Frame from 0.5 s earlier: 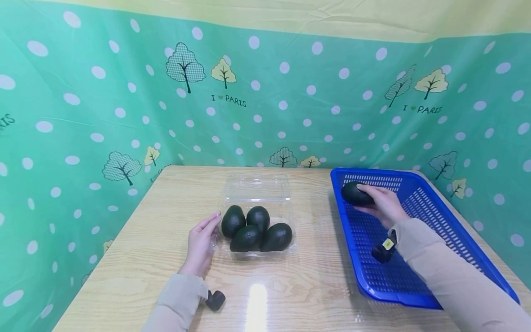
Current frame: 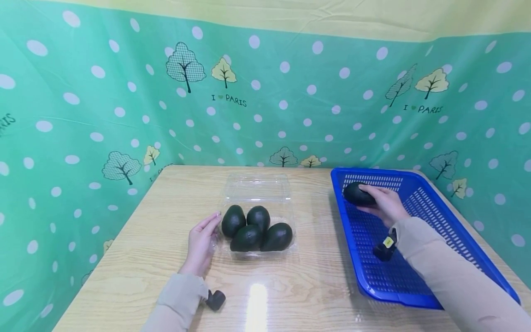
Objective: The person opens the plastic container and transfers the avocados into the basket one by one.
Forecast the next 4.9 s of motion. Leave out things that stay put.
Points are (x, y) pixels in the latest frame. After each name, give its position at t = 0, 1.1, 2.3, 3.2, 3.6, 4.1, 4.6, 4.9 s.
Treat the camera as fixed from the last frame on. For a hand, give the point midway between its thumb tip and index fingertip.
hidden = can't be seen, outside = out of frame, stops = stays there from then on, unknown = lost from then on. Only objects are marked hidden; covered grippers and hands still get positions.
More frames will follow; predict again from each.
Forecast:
dark green avocado: (359, 195) (359, 197) (356, 200) (355, 201) stops
right hand: (360, 185) (358, 189) (357, 192) (356, 194) (354, 194) (353, 198) stops

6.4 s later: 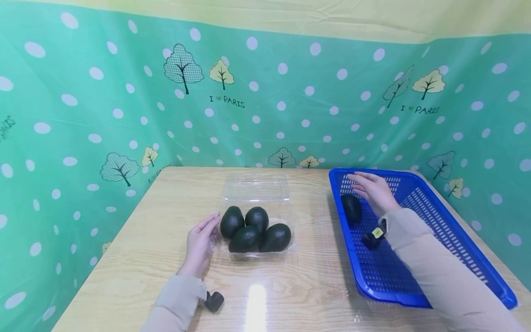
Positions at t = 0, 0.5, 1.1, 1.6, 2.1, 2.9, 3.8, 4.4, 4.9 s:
right hand: (352, 173) (340, 172) (335, 169) (326, 166) (313, 168) (297, 177) (283, 186) (275, 201) (269, 210)

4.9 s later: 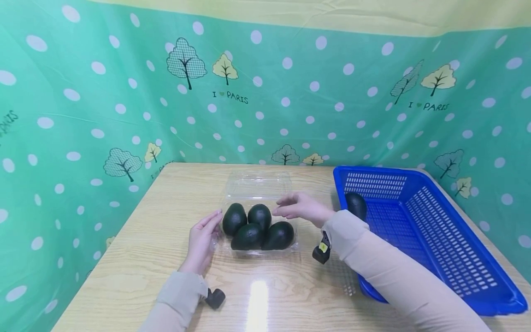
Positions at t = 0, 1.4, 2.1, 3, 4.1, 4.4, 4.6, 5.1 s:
dark green avocado: (279, 235) (279, 235) (279, 235) (278, 237) (279, 231) (279, 227) (280, 225) (280, 222)
right hand: (272, 209) (268, 231) (269, 236) (269, 242) (270, 235) (272, 231) (273, 228) (272, 224)

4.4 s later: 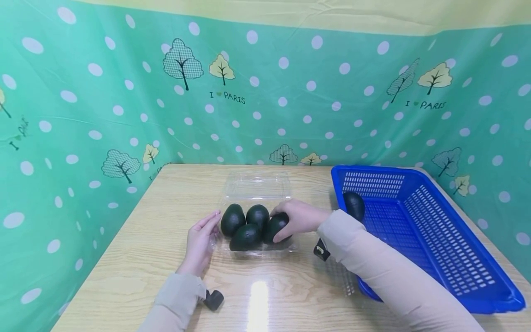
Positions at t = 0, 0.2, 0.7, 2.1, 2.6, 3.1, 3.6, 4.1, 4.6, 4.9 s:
dark green avocado: (276, 227) (277, 225) (278, 222) (280, 210) (282, 204) (284, 197) (291, 188) (297, 185) (304, 187) (308, 187)
right hand: (269, 231) (270, 228) (269, 224) (269, 210) (271, 201) (279, 192) (287, 181) (292, 176) (300, 180) (304, 179)

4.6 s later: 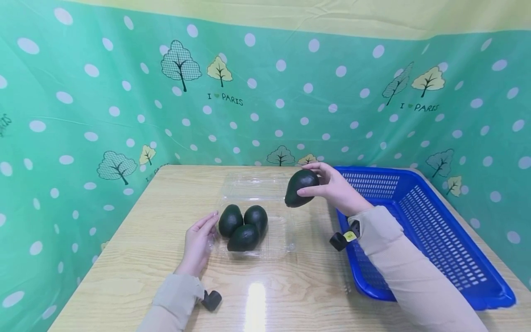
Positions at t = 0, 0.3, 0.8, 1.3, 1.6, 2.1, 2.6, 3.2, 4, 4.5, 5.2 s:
dark green avocado: (302, 187) (306, 188) (313, 190) (321, 190) (326, 189) (334, 189) (342, 190) (351, 192) (357, 194) (361, 194) (365, 194)
right hand: (299, 180) (302, 179) (309, 181) (316, 181) (322, 180) (332, 179) (341, 180) (349, 182) (356, 183) (359, 183) (364, 184)

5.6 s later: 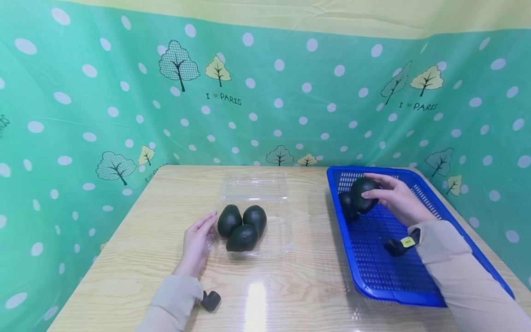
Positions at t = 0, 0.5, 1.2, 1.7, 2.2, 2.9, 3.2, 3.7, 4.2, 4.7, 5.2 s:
dark green avocado: (365, 195) (366, 196) (367, 196) (369, 197) (373, 197) (375, 200) (375, 200) (375, 203) stops
right hand: (363, 184) (364, 184) (366, 185) (367, 185) (371, 186) (371, 189) (370, 191) (369, 194) stops

